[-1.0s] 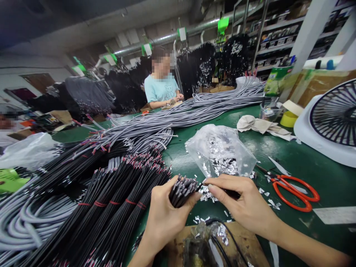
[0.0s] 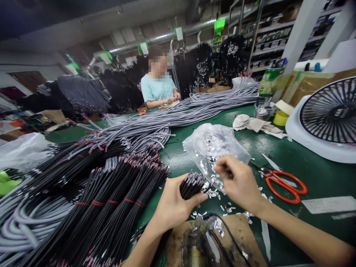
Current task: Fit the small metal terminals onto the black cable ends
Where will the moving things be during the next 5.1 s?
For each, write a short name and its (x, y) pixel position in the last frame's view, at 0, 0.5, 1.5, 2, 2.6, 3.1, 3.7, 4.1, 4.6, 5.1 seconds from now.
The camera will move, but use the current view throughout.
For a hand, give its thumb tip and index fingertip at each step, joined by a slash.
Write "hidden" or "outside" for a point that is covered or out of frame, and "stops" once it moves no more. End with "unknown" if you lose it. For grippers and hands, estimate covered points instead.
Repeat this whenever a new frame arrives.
bundle of black cables: (191, 186) (183, 182) (181, 186) (187, 189) (187, 189) (184, 185) (181, 186) stops
small dark thread snips: (226, 172) (225, 173) (218, 183) (225, 182) (223, 177) (223, 174) (229, 179) (220, 181) stops
left hand: (206, 193)/(197, 197) (198, 183)/(195, 187) (196, 186)/(188, 190) (200, 192)/(192, 195) (205, 195)/(196, 197) (198, 186)/(195, 193) (197, 186)/(188, 192) (195, 187)/(185, 194) (196, 188)/(186, 197) (196, 188)/(189, 192)
right hand: (214, 167)/(220, 175) (207, 173)/(206, 180) (204, 181)/(195, 177) (206, 184)/(201, 184) (213, 175)/(206, 177) (206, 175)/(204, 180) (207, 181)/(205, 186) (206, 179)/(199, 177) stops

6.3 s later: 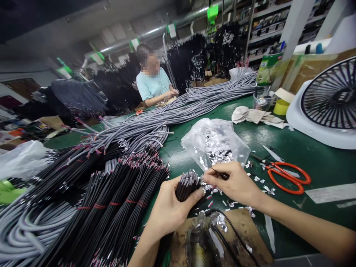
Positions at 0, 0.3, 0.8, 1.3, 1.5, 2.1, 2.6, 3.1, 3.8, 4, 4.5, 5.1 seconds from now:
bundle of black cables: (186, 187) (179, 184) (184, 186) (177, 186) (185, 188) (189, 192) (184, 185) (181, 185) (181, 187) (188, 189) (193, 197) (180, 185)
small dark thread snips: (221, 174) (215, 178) (216, 184) (217, 183) (222, 181) (222, 170) (218, 177) (220, 177) (222, 174) (224, 177) (218, 173) (214, 182)
left hand: (203, 192)/(199, 195) (194, 183)/(190, 186) (197, 186)/(194, 188) (195, 186)/(185, 191) (198, 188)/(189, 193) (205, 196)/(201, 199) (196, 183)/(191, 193) (192, 183)/(185, 192) (199, 188)/(191, 197) (202, 190)/(194, 197) (210, 204)/(202, 206) (196, 186)/(192, 189)
right hand: (203, 174)/(205, 181) (202, 180)/(196, 170) (202, 184)/(192, 181) (203, 182)/(193, 180) (202, 184)/(198, 181) (210, 170)/(203, 170) (205, 176)/(198, 172) (205, 175)/(198, 175) (205, 176)/(200, 177) (206, 181)/(202, 183) (206, 174)/(203, 178) (201, 181)/(193, 174)

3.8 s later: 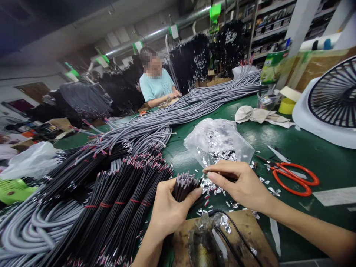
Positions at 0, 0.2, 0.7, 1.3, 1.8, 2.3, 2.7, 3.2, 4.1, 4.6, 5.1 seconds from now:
bundle of black cables: (184, 188) (191, 189) (196, 197) (183, 185) (184, 185) (184, 185) (186, 188) (188, 188) (188, 188) (186, 184) (182, 185)
small dark thread snips: (225, 175) (227, 178) (221, 174) (217, 183) (220, 185) (219, 186) (221, 182) (223, 181) (223, 180) (220, 181) (218, 186)
left hand: (202, 189)/(194, 197) (205, 191)/(197, 197) (213, 205)/(205, 207) (199, 186)/(195, 189) (201, 187)/(197, 187) (200, 187)/(196, 185) (203, 190)/(198, 193) (205, 191)/(200, 196) (204, 191)/(199, 193) (200, 189)/(196, 191) (198, 187)/(192, 192)
right hand: (208, 177)/(202, 177) (209, 181)/(205, 184) (209, 175)/(206, 179) (204, 182)/(196, 174) (205, 183)/(196, 184) (205, 185)/(196, 183) (204, 185)/(200, 180) (210, 187)/(200, 184) (208, 187)/(199, 186) (203, 186)/(207, 193) (204, 186)/(195, 180)

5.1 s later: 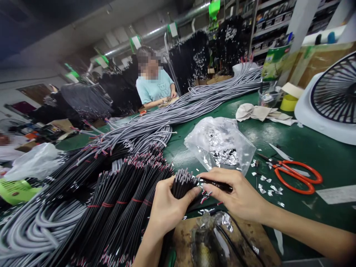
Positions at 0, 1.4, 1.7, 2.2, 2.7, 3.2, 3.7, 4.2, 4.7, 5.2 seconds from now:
bundle of black cables: (183, 185) (190, 184) (185, 185) (184, 187) (192, 190) (191, 188) (190, 188) (186, 185) (183, 183) (183, 184)
small dark thread snips: (219, 185) (222, 181) (222, 191) (220, 184) (226, 181) (226, 179) (224, 178) (226, 170) (218, 175) (221, 181)
left hand: (199, 187)/(193, 191) (202, 192)/(198, 194) (200, 189)/(196, 194) (200, 188)/(191, 195) (207, 196)/(198, 203) (206, 193)/(194, 200) (200, 188)/(195, 195) (206, 190)/(195, 199) (198, 183)/(194, 187) (199, 184)/(194, 181)
right hand: (205, 185)/(196, 179) (202, 186)/(207, 191) (200, 197)/(206, 198) (204, 186)/(199, 178) (207, 185)/(209, 190) (212, 175)/(213, 181) (204, 188)/(201, 186) (210, 174)/(213, 183) (206, 177)/(201, 168) (206, 181)/(197, 178)

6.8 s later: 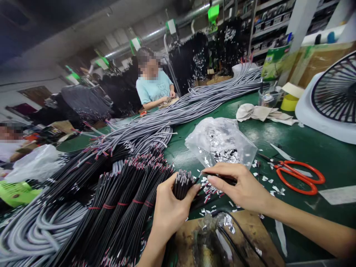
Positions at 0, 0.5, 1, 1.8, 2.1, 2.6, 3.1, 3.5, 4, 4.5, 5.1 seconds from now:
bundle of black cables: (182, 185) (184, 186) (186, 188) (187, 187) (188, 186) (192, 189) (187, 188) (184, 188) (183, 189) (190, 190) (186, 184)
small dark thread snips: (223, 177) (223, 181) (226, 178) (226, 175) (227, 174) (223, 177) (224, 199) (219, 187) (223, 184) (225, 184) (220, 179)
left hand: (198, 183)/(193, 187) (200, 186)/(195, 188) (204, 188)/(199, 194) (205, 188)/(202, 188) (205, 189)/(201, 190) (202, 198)/(203, 199) (202, 190)/(195, 195) (202, 188)/(198, 188) (203, 192)/(198, 199) (208, 195)/(204, 196) (200, 185)/(196, 192)
right hand: (209, 179)/(201, 176) (208, 181)/(200, 181) (208, 181)/(203, 178) (210, 182)/(203, 183) (210, 182)/(204, 183) (204, 189)/(211, 193) (207, 230)/(210, 223) (207, 187)/(198, 183) (207, 186)/(201, 185) (211, 185)/(202, 187) (206, 182)/(201, 173)

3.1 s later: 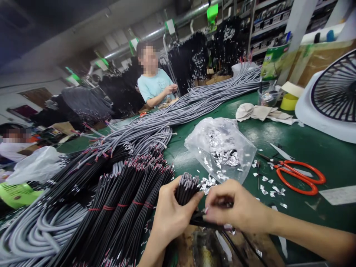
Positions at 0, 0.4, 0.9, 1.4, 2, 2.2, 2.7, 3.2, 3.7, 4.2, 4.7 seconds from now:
small dark thread snips: (223, 200) (219, 188) (222, 185) (224, 185) (219, 180) (219, 186) (220, 187) (226, 186) (225, 182) (225, 184) (225, 179)
left hand: (202, 191)/(195, 196) (201, 189)/(197, 189) (202, 193)/(197, 200) (208, 196)/(204, 197) (200, 186)/(195, 193) (199, 186)/(196, 191) (201, 188)/(197, 188) (206, 192)/(202, 190) (206, 190)/(203, 191) (209, 194)/(205, 197) (202, 189)/(200, 189)
right hand: (206, 232)/(209, 224) (206, 188)/(198, 184) (207, 187)/(201, 186) (210, 186)/(202, 188) (205, 183)/(201, 174) (206, 185)/(197, 182) (206, 185)/(197, 185) (207, 186)/(200, 184) (209, 184)/(201, 185) (210, 183)/(202, 187) (206, 181)/(206, 189)

